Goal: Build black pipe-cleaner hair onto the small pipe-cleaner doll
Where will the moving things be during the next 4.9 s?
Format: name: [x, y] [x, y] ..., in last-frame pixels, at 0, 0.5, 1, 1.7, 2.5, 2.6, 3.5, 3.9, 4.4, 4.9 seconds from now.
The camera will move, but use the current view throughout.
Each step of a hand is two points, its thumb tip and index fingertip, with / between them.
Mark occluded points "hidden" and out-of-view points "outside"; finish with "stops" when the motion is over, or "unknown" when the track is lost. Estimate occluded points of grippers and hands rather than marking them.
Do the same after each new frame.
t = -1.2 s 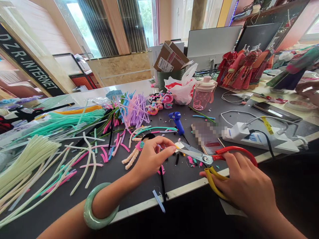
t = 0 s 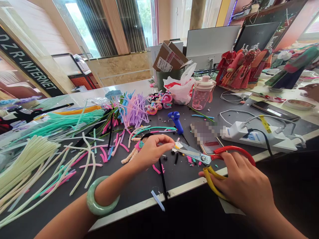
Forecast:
scissors with red and yellow handles: [208, 160] [208, 160] [207, 161] [209, 160] [213, 156] [212, 154] [212, 155] [209, 155] [202, 155] [194, 153]
left hand: [175, 146]/[175, 148] [179, 145]/[182, 145] [173, 141]/[171, 143] [178, 148]/[176, 151] [160, 125]/[158, 130] [159, 124]/[156, 126] [166, 140]/[159, 142] [145, 143]/[145, 151] [138, 155]/[130, 164] [123, 150]/[122, 152]
right hand: [204, 168]/[220, 159] [203, 169]/[219, 160] [205, 168]/[220, 160] [204, 168]/[221, 158] [211, 164]/[226, 157] [210, 163]/[225, 156] [207, 166]/[224, 155] [210, 162]/[221, 156] [203, 161]/[213, 157] [194, 162]/[202, 155]

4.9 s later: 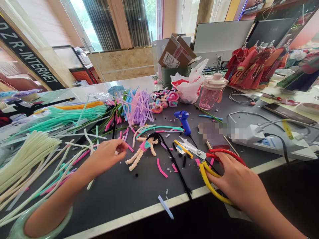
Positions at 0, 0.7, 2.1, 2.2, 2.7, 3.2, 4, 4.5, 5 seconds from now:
scissors with red and yellow handles: [204, 157] [165, 134] [184, 131] [185, 132] [182, 131] [181, 129] [177, 126] [205, 158] [198, 160]
small pipe-cleaner doll with black hair: [146, 145] [147, 143] [152, 141] [153, 141] [156, 140] [157, 139] [152, 133] [148, 131] [151, 136]
long black pipe cleaner: [180, 175] [180, 175] [176, 177] [176, 178] [178, 178] [174, 179] [154, 172] [150, 175] [150, 179]
left hand: [128, 150]/[126, 152] [153, 149]/[148, 139] [164, 143]/[155, 125] [165, 143]/[156, 125] [171, 152]/[156, 127] [175, 146]/[158, 127] [163, 141]/[153, 125] [159, 140]/[149, 121] [165, 147]/[154, 125]
right hand: [204, 166]/[212, 159] [167, 143]/[166, 138] [160, 138]/[171, 135] [160, 138]/[172, 136] [157, 137]/[170, 137] [160, 135]/[172, 132] [162, 131]/[175, 133] [192, 178]/[203, 163] [189, 179]/[199, 170]

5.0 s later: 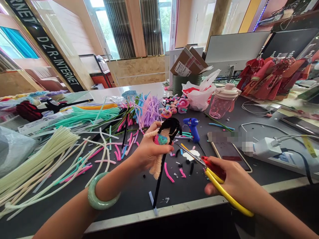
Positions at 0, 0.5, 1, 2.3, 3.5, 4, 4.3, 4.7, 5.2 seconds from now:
scissors with red and yellow handles: [207, 167] [207, 169] [207, 167] [191, 160] stops
small pipe-cleaner doll with black hair: [163, 139] [164, 140] [165, 140] [152, 125] [154, 120] [152, 119] [151, 120] [153, 121] [153, 124]
long black pipe cleaner: [159, 179] [158, 181] [157, 178] [160, 152] stops
left hand: [176, 150]/[166, 129] [175, 152]/[169, 131] [177, 151]/[168, 130] [162, 126]/[152, 117] [160, 128]/[159, 120] [154, 122]/[152, 125] [154, 124]/[153, 122] [159, 121]/[146, 118] [149, 112]/[149, 115]
right hand: [197, 185]/[207, 179] [197, 186]/[212, 182] [199, 179]/[211, 185] [196, 166]/[199, 164] [163, 117]/[161, 108] [159, 117]/[158, 112] [160, 118]/[158, 113] [163, 117]/[161, 114] [166, 114]/[162, 116]

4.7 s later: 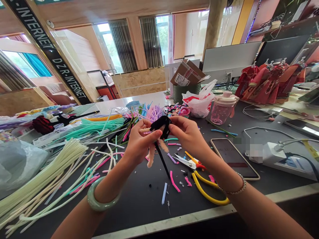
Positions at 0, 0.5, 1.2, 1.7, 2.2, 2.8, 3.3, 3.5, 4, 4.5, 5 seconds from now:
small pipe-cleaner doll with black hair: [158, 131] [158, 134] [166, 128] [167, 124] [168, 127] [170, 128] [171, 129] [170, 129] [171, 130] [172, 131] [168, 128]
left hand: [163, 131]/[151, 128] [154, 124]/[153, 126] [176, 128]/[162, 124] [176, 126]/[160, 121] [177, 136]/[161, 124] [178, 137]/[163, 124] [178, 139]/[163, 126] [177, 138]/[163, 127] [179, 140]/[164, 127] [179, 141]/[165, 128] [177, 136]/[160, 125]
right hand: [166, 127]/[164, 124] [169, 124]/[166, 126] [174, 124]/[173, 121] [176, 125]/[177, 115] [178, 129]/[180, 122] [180, 130]/[182, 121] [185, 131]/[188, 123] [188, 131]/[189, 127] [190, 135]/[190, 133] [189, 136]/[188, 137] [194, 134]/[194, 139]

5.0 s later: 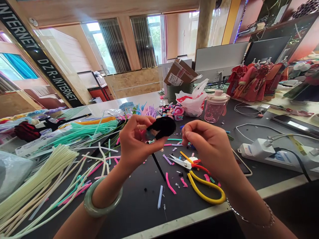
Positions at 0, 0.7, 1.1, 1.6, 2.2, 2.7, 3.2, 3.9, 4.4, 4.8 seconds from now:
small pipe-cleaner doll with black hair: [159, 131] [156, 129] [153, 130] [159, 139] [163, 144] [167, 153] [173, 159] stops
left hand: [169, 138]/[150, 128] [164, 136]/[149, 126] [160, 137]/[147, 126] [164, 149]/[153, 133] [170, 160]/[156, 136] [173, 167]/[159, 149] [170, 168]/[167, 158] [168, 167]/[168, 157] [171, 167]/[168, 154] [172, 167]/[169, 154]
right hand: [186, 135]/[186, 141] [190, 128]/[183, 133] [175, 142]/[178, 147] [173, 146]/[165, 123] [176, 147]/[174, 147] [190, 149]/[206, 163] [198, 155]/[218, 166] [192, 149]/[197, 162] [195, 149]/[201, 167] [193, 148]/[193, 163]

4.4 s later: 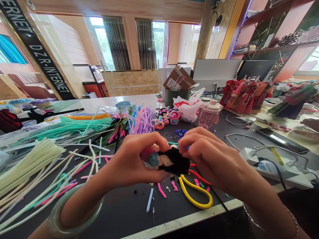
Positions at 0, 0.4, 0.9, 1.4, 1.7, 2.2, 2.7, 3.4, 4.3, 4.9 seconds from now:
small pipe-cleaner doll with black hair: [167, 161] [167, 160] [167, 159] [164, 155] [159, 144] [153, 132] [146, 127] [98, 109] [145, 139] [160, 150]
left hand: [165, 169]/[164, 156] [166, 169]/[165, 156] [167, 167]/[171, 153] [166, 162]/[168, 148] [160, 151]/[162, 138] [153, 136]/[155, 131] [153, 133]/[146, 119] [96, 97]/[87, 97] [148, 145]/[147, 126] [166, 160]/[161, 139]
right hand: [191, 153]/[195, 170] [189, 151]/[188, 166] [189, 141]/[196, 151] [231, 134]/[263, 144] [211, 153]/[236, 161] [196, 156]/[204, 166] [182, 163]/[199, 167] [166, 180]/[179, 180] [172, 152]/[169, 145] [177, 155]/[170, 154]

